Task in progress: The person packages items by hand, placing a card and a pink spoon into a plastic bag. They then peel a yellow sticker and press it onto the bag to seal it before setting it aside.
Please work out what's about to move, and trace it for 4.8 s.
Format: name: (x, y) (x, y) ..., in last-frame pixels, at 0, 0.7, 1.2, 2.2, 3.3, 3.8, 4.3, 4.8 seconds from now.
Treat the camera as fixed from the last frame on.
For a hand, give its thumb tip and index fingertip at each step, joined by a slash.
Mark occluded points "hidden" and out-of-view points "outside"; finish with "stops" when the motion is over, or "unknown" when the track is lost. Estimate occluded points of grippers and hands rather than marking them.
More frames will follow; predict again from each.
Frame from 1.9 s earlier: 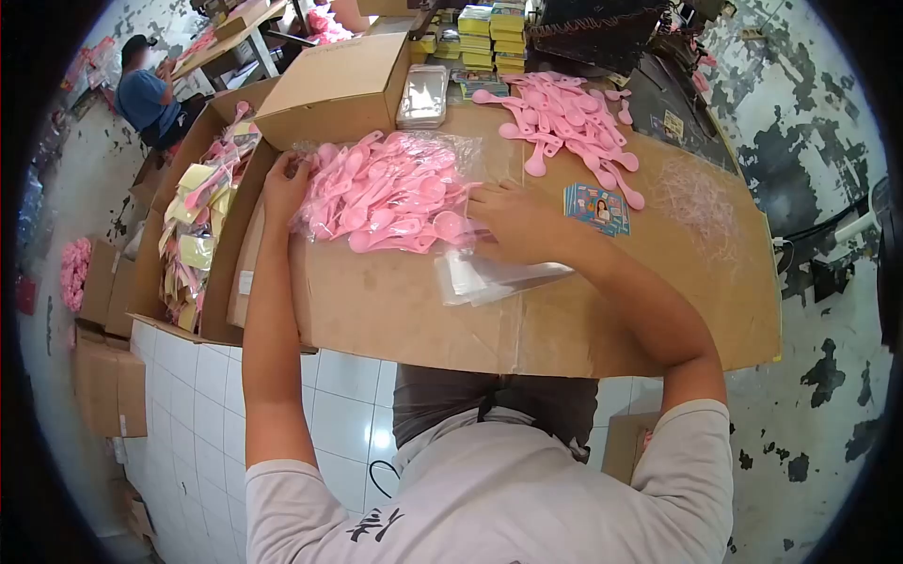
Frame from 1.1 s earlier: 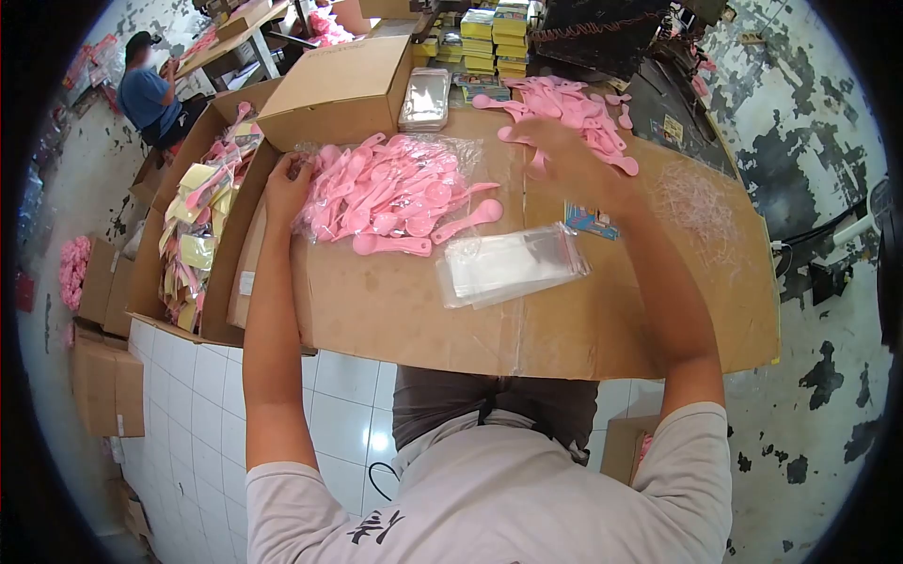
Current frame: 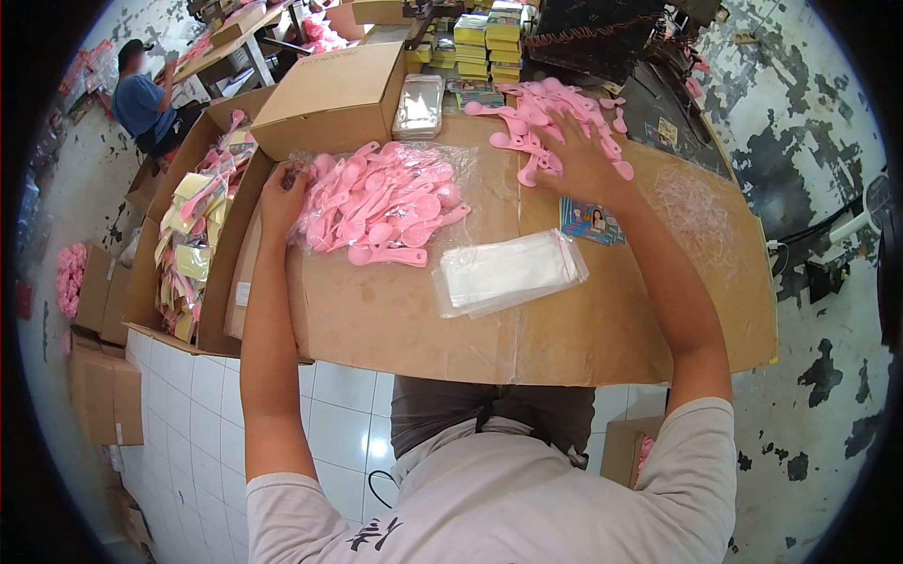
bunch of pink plastic spoons: hidden hidden hidden (515, 159) (571, 111) hidden hidden hidden
right hand: (534, 170)/(535, 126) (535, 130)/(541, 120) (464, 199)/(451, 185) (527, 174)/(522, 156) (589, 122)/(590, 106) (458, 237)/(458, 226) (580, 128)/(580, 114) (449, 216)/(422, 201)

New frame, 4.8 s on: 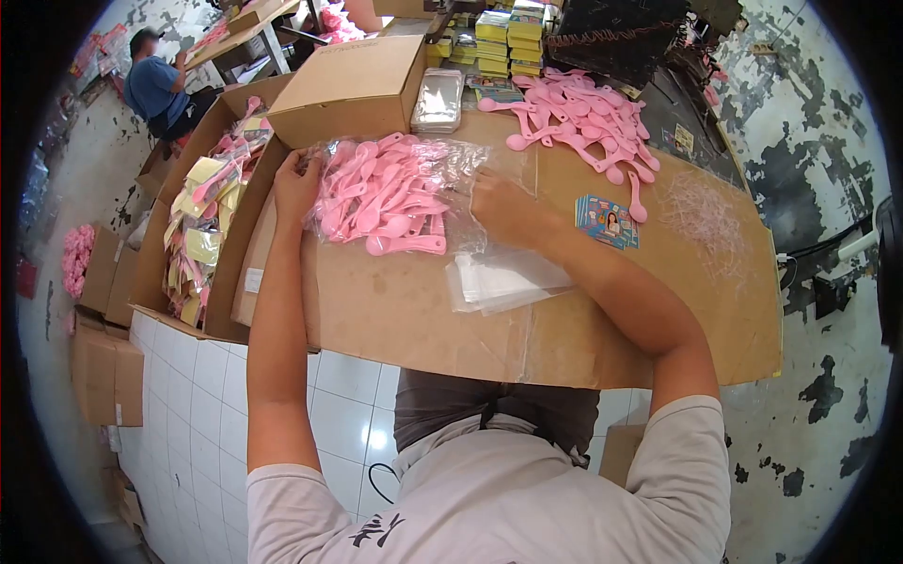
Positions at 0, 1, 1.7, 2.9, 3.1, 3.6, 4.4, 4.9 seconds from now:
large clear plastic bag: (399, 192) (399, 191) (400, 190) (398, 190) (396, 189) (392, 162) (389, 186) (391, 186)
left hand: (319, 154)/(316, 152) (318, 154)/(316, 152) (320, 154)/(317, 152) (318, 152)/(316, 151) (308, 148)/(309, 149) (314, 70)/(321, 71) (294, 158)/(288, 155) (295, 160)/(289, 159)
right hand: (466, 212)/(440, 195) (475, 210)/(466, 200) (481, 207)/(477, 192) (494, 202)/(472, 188) (493, 208)/(480, 197) (581, 161)/(574, 148) (492, 224)/(481, 206) (518, 181)/(505, 160)

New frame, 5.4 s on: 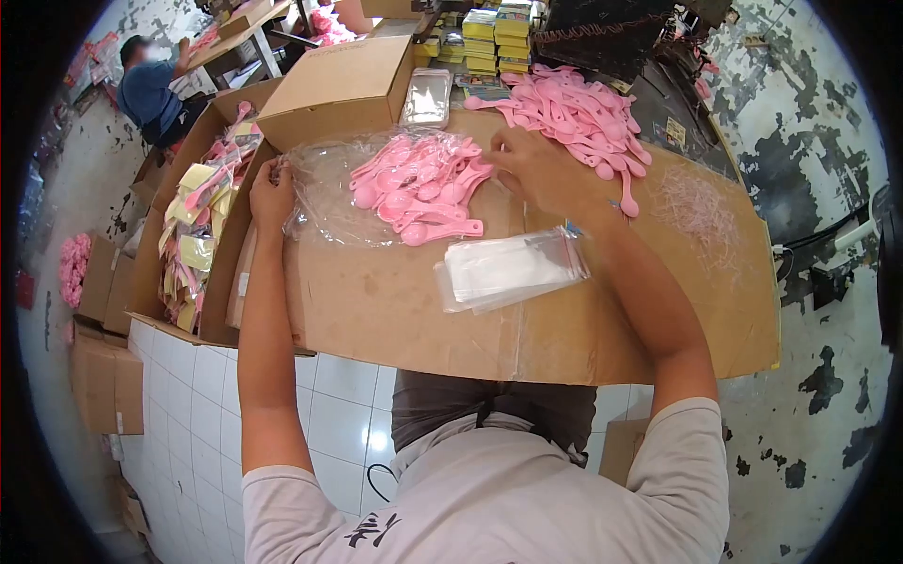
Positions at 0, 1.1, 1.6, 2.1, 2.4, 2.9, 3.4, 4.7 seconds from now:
pink plastic spoon: hidden hidden (513, 213) (503, 193) hidden hidden hidden hidden
right hand: (502, 176)/(492, 162) (486, 170)/(482, 162) (588, 106)/(585, 95) (500, 199)/(502, 184) (476, 173)/(476, 155) (514, 141)/(505, 115) (493, 178)/(497, 163) (526, 162)/(520, 154)

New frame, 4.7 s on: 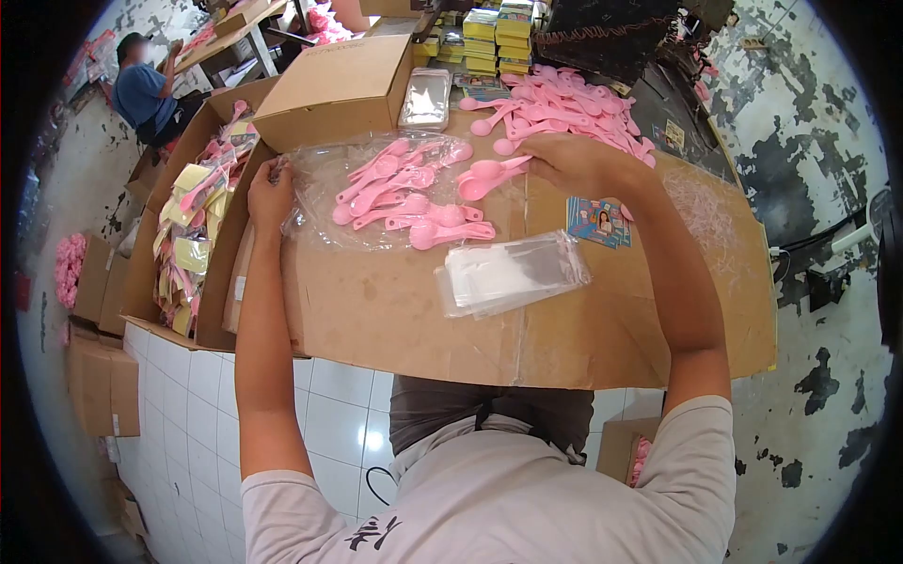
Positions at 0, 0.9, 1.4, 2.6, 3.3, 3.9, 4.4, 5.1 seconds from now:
pink plastic spoon: hidden (510, 240) (480, 189) hidden hidden hidden hidden hidden
bunch of pink plastic spoons: (440, 216) (440, 216) (440, 216) (470, 208) hidden hidden hidden hidden
right hand: (528, 166)/(523, 157) (515, 225)/(521, 205) (470, 203)/(477, 196) (503, 216)/(494, 201) (479, 208)/(468, 193) (504, 189)/(503, 175) (529, 166)/(534, 152) (458, 218)/(439, 204)

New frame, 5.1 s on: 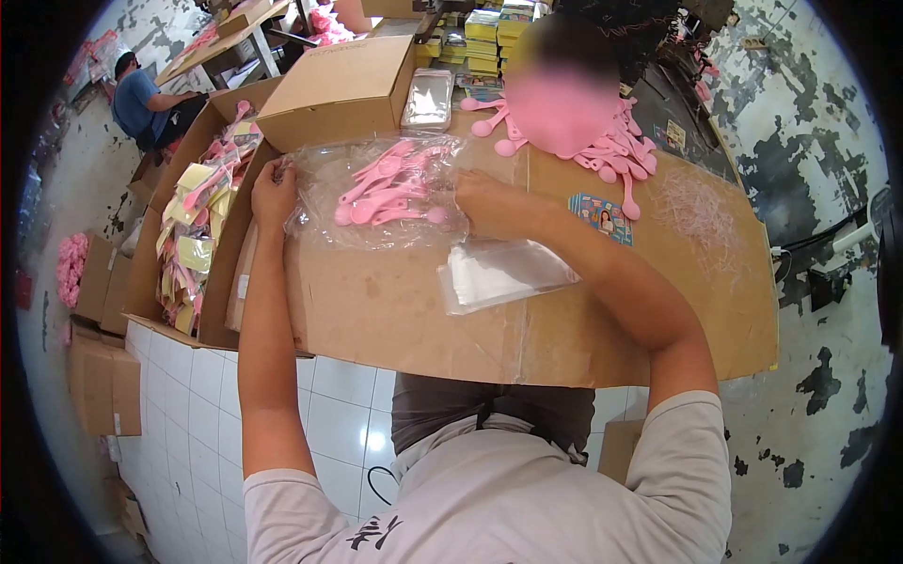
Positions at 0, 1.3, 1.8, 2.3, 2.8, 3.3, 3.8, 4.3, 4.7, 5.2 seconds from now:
bunch of pink plastic spoons: hidden (405, 207) (405, 207) (405, 207) (405, 207) (399, 208) (507, 148) hidden hidden hidden
pink plastic spoon: hidden (369, 187) (369, 187) (369, 187) (369, 187) (369, 187) (369, 187) (369, 187) (381, 202) (507, 132)
right hand: (460, 217)/(441, 203) (471, 188)/(462, 165) (470, 178)/(464, 167) (464, 183)/(455, 175) (496, 155)/(492, 144) (428, 215)/(411, 191) (531, 158)/(522, 141) (455, 192)/(443, 184) (448, 197)/(439, 188) (549, 136)/(541, 119)

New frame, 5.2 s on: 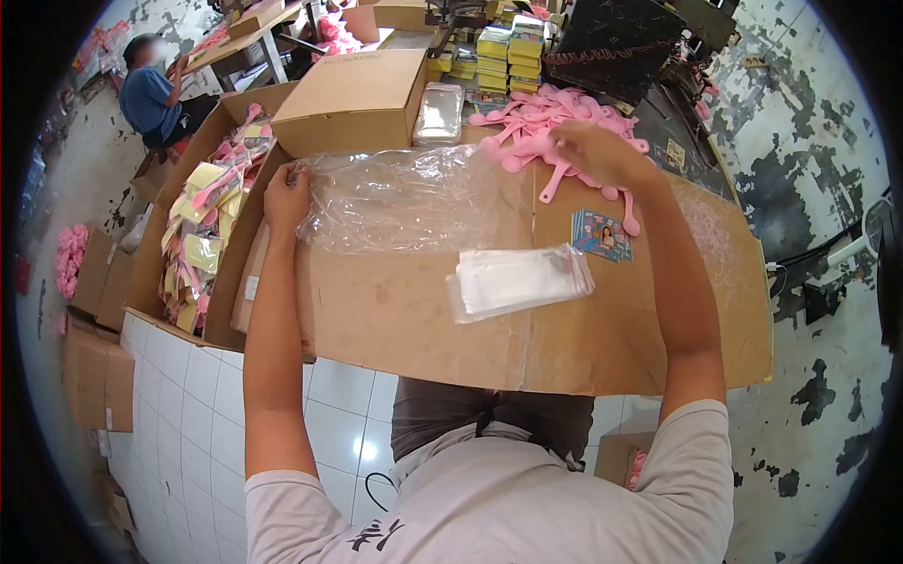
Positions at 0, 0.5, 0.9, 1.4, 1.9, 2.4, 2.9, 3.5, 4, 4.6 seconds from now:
large clear plastic bag: (395, 199) (351, 179) (518, 382) (554, 473) (568, 435) (585, 405) (550, 397) (566, 435) (582, 412) (547, 425)
left hand: (304, 168)/(297, 165) (233, 164)/(239, 162) (478, 462)/(498, 454) (568, 476)/(589, 417) (531, 440)/(568, 423) (573, 443)/(601, 397) (565, 423)/(560, 369) (547, 417)/(575, 387) (578, 468)/(568, 397) (546, 440)/(541, 418)
right hand: (556, 154)/(549, 138) (590, 263)/(589, 214) (522, 507)/(546, 412) (563, 470)/(548, 456) (582, 442)/(598, 412) (573, 409)/(588, 410) (553, 415)/(557, 406) (556, 442)/(565, 433) (570, 406)/(592, 391) (557, 413)/(569, 398)

